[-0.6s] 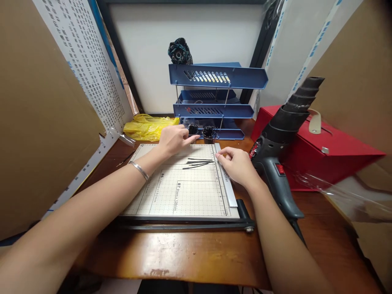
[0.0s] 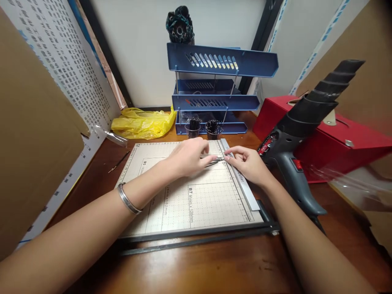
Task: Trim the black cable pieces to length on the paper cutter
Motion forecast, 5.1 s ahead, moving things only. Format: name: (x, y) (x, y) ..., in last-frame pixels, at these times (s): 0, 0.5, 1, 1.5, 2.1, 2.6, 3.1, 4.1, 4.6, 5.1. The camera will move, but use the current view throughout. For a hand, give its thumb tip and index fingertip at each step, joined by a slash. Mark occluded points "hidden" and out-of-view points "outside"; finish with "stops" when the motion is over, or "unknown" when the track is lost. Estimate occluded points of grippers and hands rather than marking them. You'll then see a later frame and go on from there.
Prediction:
bunch of black cable pieces: (212, 162) (213, 166) (210, 171) (214, 166) (219, 167) (224, 168) (229, 169) (229, 177) stops
left hand: (216, 157)/(204, 158) (208, 168)/(211, 167) (206, 173)/(212, 167) (220, 173)/(213, 170) (225, 182)/(212, 164) unknown
right hand: (225, 157)/(224, 155) (226, 158)/(224, 154) (228, 160)/(223, 152) (228, 159)/(223, 152) (228, 159)/(223, 147) stops

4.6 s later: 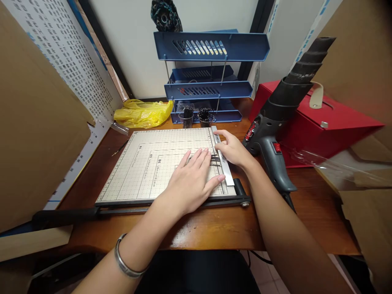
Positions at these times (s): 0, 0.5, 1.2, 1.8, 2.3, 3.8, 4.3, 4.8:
bunch of black cable pieces: (212, 158) (211, 159) (207, 159) (206, 159) (207, 159) (201, 159) (202, 161) (215, 160)
left hand: (225, 177)/(212, 154) (225, 173)/(211, 152) (224, 183)/(214, 162) (223, 184)/(213, 164) (226, 184)/(216, 162) (222, 172)/(215, 153) (223, 174)/(217, 155) (219, 167)/(214, 151)

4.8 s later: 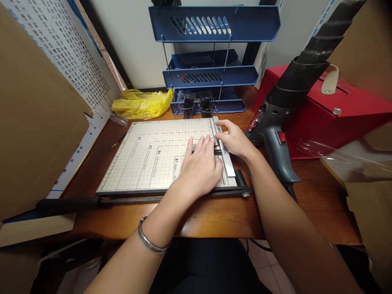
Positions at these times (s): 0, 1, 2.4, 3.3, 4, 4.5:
bunch of black cable pieces: (216, 150) (217, 151) (207, 152) (199, 151) (203, 152) (202, 152)
left hand: (220, 157)/(214, 141) (223, 164)/(215, 145) (214, 167)/(203, 145) (213, 168)/(204, 147) stops
right hand: (216, 135)/(214, 124) (216, 135)/(214, 124) (218, 146)/(219, 149) stops

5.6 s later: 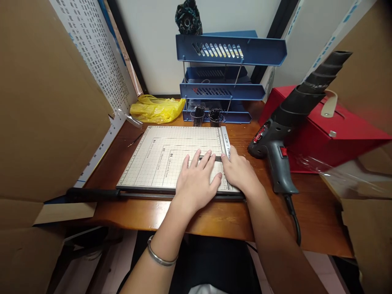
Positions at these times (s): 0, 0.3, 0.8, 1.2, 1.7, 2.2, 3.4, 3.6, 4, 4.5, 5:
left hand: (220, 173)/(215, 154) (220, 174)/(216, 154) (221, 174)/(216, 154) (221, 174)/(216, 155) (221, 174)/(216, 152) (213, 161)/(212, 154) (214, 157)/(217, 158) (215, 158)/(217, 159) (215, 156)/(217, 158) (211, 155)/(213, 155) (201, 151)/(204, 152)

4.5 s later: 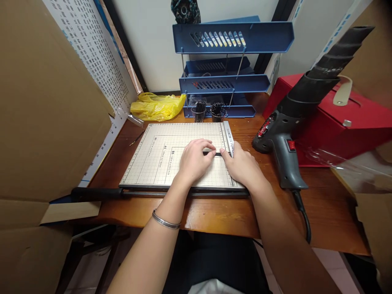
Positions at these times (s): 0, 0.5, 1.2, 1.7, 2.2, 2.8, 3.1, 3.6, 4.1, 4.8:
left hand: (213, 151)/(215, 151) (204, 148)/(206, 148) (202, 150)/(200, 153) (199, 148)/(200, 152) (197, 149)/(199, 150) (197, 151)/(200, 149) (199, 150)/(200, 150) (198, 150)/(200, 150) (196, 150)/(200, 150) (196, 152)/(202, 150)

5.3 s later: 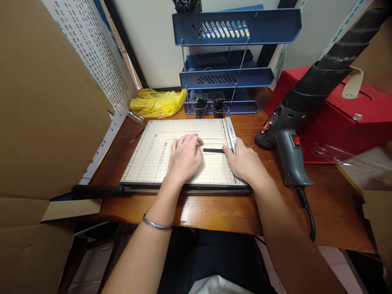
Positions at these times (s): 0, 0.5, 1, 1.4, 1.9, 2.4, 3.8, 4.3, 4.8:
bunch of black cable pieces: (213, 150) (213, 150) (213, 151) (213, 150) (213, 150) (213, 150) (213, 150) (222, 150) (217, 150)
left hand: (197, 148)/(204, 147) (198, 150)/(204, 147) (198, 149)/(204, 147) (198, 147)/(204, 146) (198, 148)/(203, 147) (197, 149)/(203, 146) (197, 148)/(206, 147) (220, 154)/(228, 148) (222, 153)/(224, 151)

